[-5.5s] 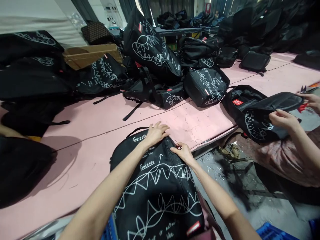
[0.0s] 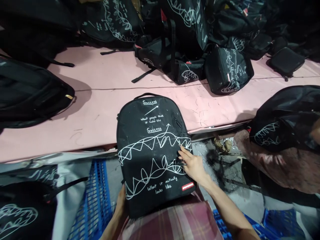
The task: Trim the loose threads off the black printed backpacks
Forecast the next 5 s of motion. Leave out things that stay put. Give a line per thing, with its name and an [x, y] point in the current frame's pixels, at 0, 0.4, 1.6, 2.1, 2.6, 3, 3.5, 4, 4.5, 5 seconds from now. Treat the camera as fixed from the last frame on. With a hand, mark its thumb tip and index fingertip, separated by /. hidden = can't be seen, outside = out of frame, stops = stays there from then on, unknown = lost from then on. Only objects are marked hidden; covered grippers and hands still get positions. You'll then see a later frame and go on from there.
black backpack with white scribble print: [155, 155] [139, 147] [162, 164] [150, 177] hidden [58, 139] hidden [134, 150] hidden hidden
small black thread snips: [181, 158] [193, 148] [182, 85] hidden hidden hidden hidden [228, 178] hidden [229, 99]
right hand: [186, 156]/[180, 149] [186, 147]/[181, 149] [178, 87]/[180, 89] [159, 73]/[146, 65] unknown

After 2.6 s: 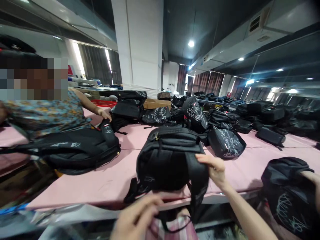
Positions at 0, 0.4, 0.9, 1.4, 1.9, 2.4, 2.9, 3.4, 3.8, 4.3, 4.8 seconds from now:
black backpack with white scribble print: [171, 163] [171, 164] [184, 174] [183, 175] [189, 161] [176, 163] [172, 159] [168, 157] [168, 160] stops
small black thread snips: hidden hidden [210, 182] [216, 178] [206, 162] [214, 156] [203, 151] [201, 131] [189, 126] [175, 122] [178, 124]
right hand: [207, 159]/[200, 158] [206, 158]/[200, 160] [202, 175]/[207, 174] [214, 176]/[212, 178] [207, 160]/[207, 166] [214, 156]/[215, 162] [204, 150]/[201, 152] [188, 131]/[188, 139] [174, 136]/[170, 135] [169, 124]/[178, 129] [170, 128]/[180, 133]

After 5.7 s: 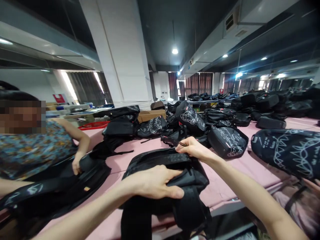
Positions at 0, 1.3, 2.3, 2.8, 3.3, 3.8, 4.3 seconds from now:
black backpack with white scribble print: [165, 187] [166, 178] [173, 175] [176, 170] [178, 165] [180, 164] [183, 164]
small black thread snips: [181, 145] [181, 172] [201, 153] [207, 152] [212, 158] [208, 153] [204, 152]
left hand: [184, 192]/[177, 189] [176, 153]/[173, 146] [190, 148]/[188, 146] [188, 145]/[189, 143] [202, 160]/[196, 156] [196, 154]/[198, 155] [201, 156]/[201, 161]
right hand: [176, 151]/[180, 154] [173, 169]/[173, 167] [198, 155]/[197, 153] [211, 148]/[206, 147] [210, 159]/[209, 155] [207, 155]/[205, 152] [208, 154]/[203, 153]

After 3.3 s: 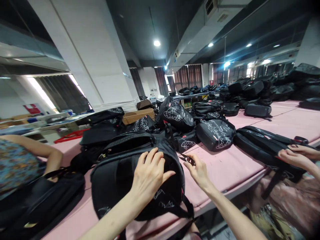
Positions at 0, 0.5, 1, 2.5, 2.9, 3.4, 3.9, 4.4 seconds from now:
black backpack with white scribble print: [138, 180] [144, 177] [145, 176] [136, 186] [137, 187] [136, 185] [136, 182] [126, 192]
small black thread snips: [188, 160] [183, 155] [177, 156] [172, 169] [172, 172] [180, 168] [187, 165] [155, 185]
left hand: [171, 167]/[165, 163] [166, 160]/[169, 160] [171, 162]/[172, 167] [167, 180]/[169, 185] [165, 180]/[166, 187] unknown
right hand: [185, 162]/[185, 156] [182, 158]/[180, 154] [182, 157]/[176, 156] [178, 167]/[174, 168] [178, 172]/[175, 170] unknown

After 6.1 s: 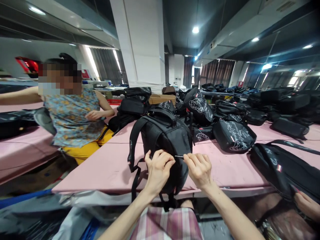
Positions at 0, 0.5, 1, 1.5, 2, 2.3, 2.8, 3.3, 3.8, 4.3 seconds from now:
black backpack with white scribble print: [164, 150] [161, 152] [164, 162] [162, 177] [170, 189] [170, 184] [169, 185] [168, 187] [168, 188] [169, 190]
small black thread snips: [180, 157] [183, 170] [210, 147] [216, 163] [216, 156] [194, 151] [187, 154] [187, 154] hidden hidden
left hand: [173, 159]/[174, 164] [109, 130]/[116, 128] [165, 165]/[166, 165] [156, 178]/[167, 170] [170, 175]/[173, 178] [170, 175]/[174, 180] [169, 176]/[171, 183] [170, 178]/[172, 183] [170, 181]/[170, 189] [170, 181]/[170, 188]
right hand: [186, 159]/[182, 156] [172, 165]/[174, 155] [204, 139]/[201, 144] [200, 159]/[198, 154] [206, 157]/[210, 150] [193, 153]/[192, 152] [187, 155]/[185, 154] [188, 153]/[185, 152] [180, 153]/[185, 154] [181, 153]/[181, 154]

